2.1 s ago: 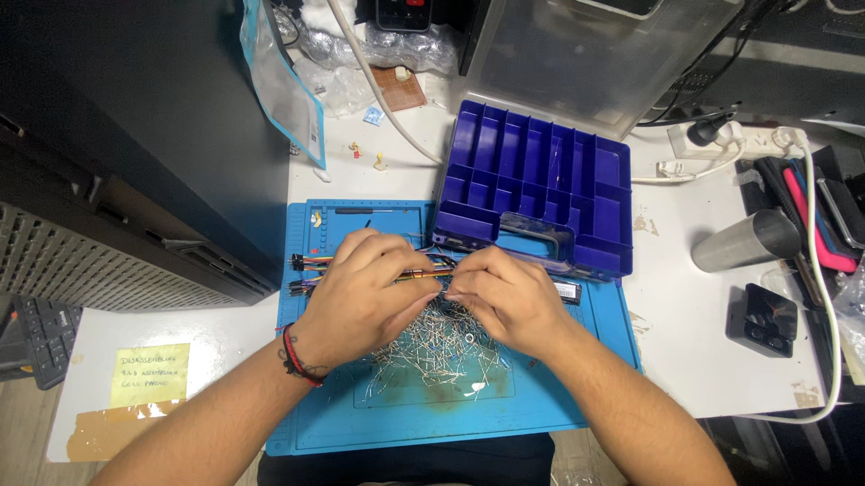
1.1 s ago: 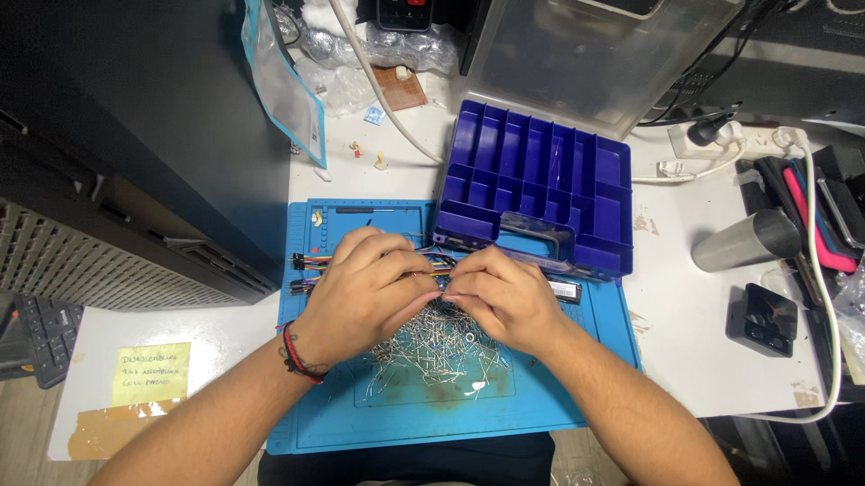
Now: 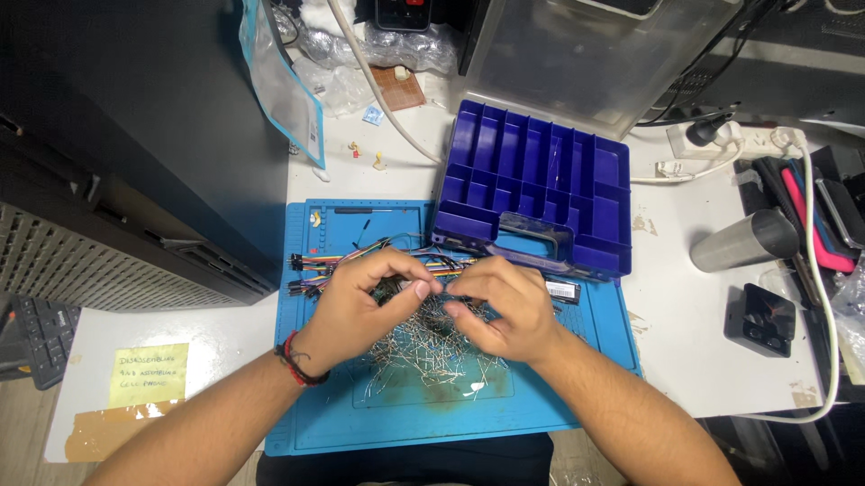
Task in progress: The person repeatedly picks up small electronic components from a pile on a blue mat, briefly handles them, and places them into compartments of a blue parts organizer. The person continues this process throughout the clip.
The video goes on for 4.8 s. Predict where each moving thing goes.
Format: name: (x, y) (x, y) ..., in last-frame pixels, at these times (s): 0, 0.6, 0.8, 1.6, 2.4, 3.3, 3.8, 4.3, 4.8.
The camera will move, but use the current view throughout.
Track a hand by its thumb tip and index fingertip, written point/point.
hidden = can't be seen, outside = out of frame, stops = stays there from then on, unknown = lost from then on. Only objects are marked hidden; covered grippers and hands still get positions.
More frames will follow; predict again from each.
right hand: (445, 301)/(447, 291) (448, 286)/(447, 283) (449, 289)/(449, 288) (451, 284)/(451, 288) (448, 290)/(445, 291) stops

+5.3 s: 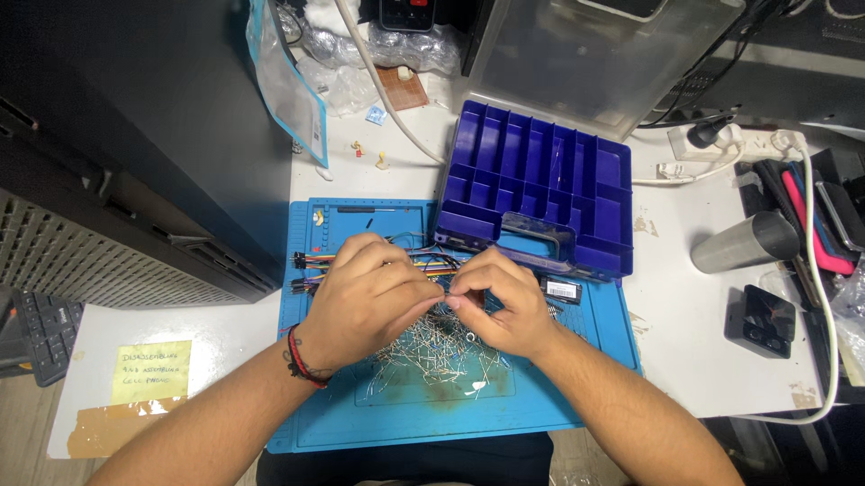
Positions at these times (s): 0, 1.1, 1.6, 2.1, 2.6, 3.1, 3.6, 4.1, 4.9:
small resistor with thin wire leads: (446, 296) (448, 296) (446, 291) (446, 286) (448, 284) (590, 172) (581, 171) stops
left hand: (437, 292)/(438, 291) (436, 292)/(443, 288) (436, 287)/(439, 284) (434, 286)/(432, 281) (431, 284)/(432, 283) (435, 284)/(431, 284) (433, 285)/(432, 286) (435, 286)/(432, 283) (431, 278)/(429, 275)
right hand: (447, 292)/(454, 294) (450, 292)/(451, 298) (447, 291)/(450, 291) (454, 282)/(454, 282) (455, 281)/(452, 280) (588, 189)/(590, 184) (612, 169)/(619, 170) (575, 199)/(591, 213) (463, 299)/(502, 306)

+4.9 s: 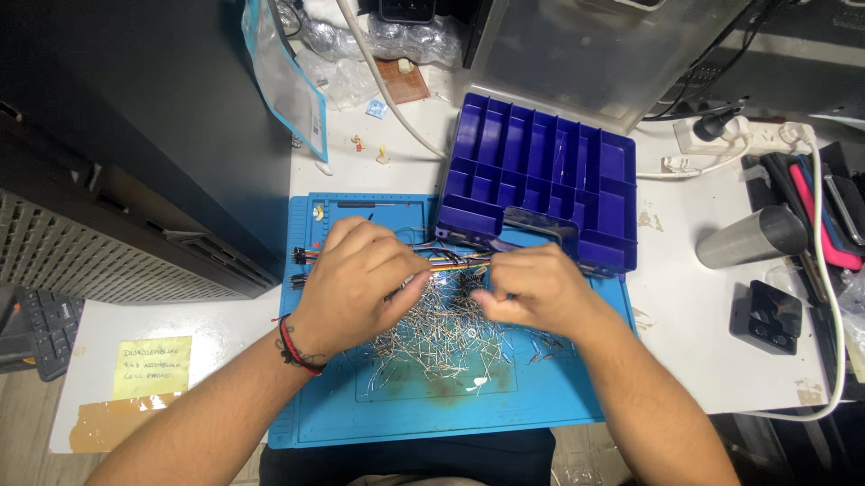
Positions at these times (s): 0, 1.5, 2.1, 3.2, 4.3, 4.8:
left hand: (431, 273)/(429, 270) (433, 287)/(433, 283) (437, 292)/(443, 289) stops
right hand: (464, 294)/(503, 301) (445, 318)/(480, 309) (442, 300)/(453, 287) (445, 293)/(451, 298) (450, 297)/(453, 300) (454, 293)/(460, 297)

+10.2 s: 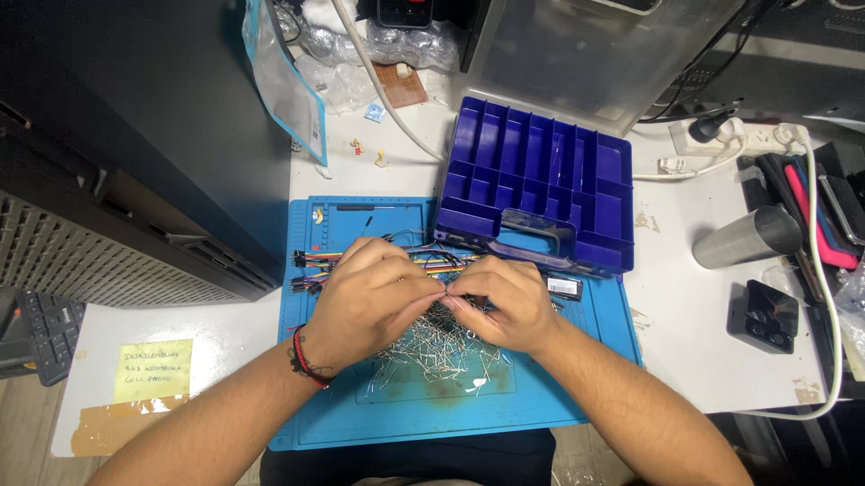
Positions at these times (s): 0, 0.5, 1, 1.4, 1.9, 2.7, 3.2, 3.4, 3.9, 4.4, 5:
small resistor with thin wire leads: (446, 293) (446, 292) (445, 296) (446, 296) (447, 295) (446, 293) (448, 293) (442, 291) (440, 292) (438, 287) (571, 155)
left hand: (436, 291)/(442, 289) (435, 289)/(440, 290) (435, 291)/(440, 289) (436, 292)/(439, 288) (437, 289)/(437, 288) (437, 290)/(440, 292) (438, 300)/(448, 294) (439, 300)/(446, 292) (439, 301)/(446, 294) (438, 295)/(444, 286) (432, 280)/(439, 268)
right hand: (443, 293)/(447, 291) (447, 288)/(449, 289) (446, 293)/(447, 296) (447, 298)/(448, 297) (450, 296)/(450, 297) (448, 292)/(447, 293) (443, 309)/(449, 262) (437, 315)/(443, 260) (437, 315)/(439, 261) (437, 312)/(439, 258) (558, 182)/(589, 122)

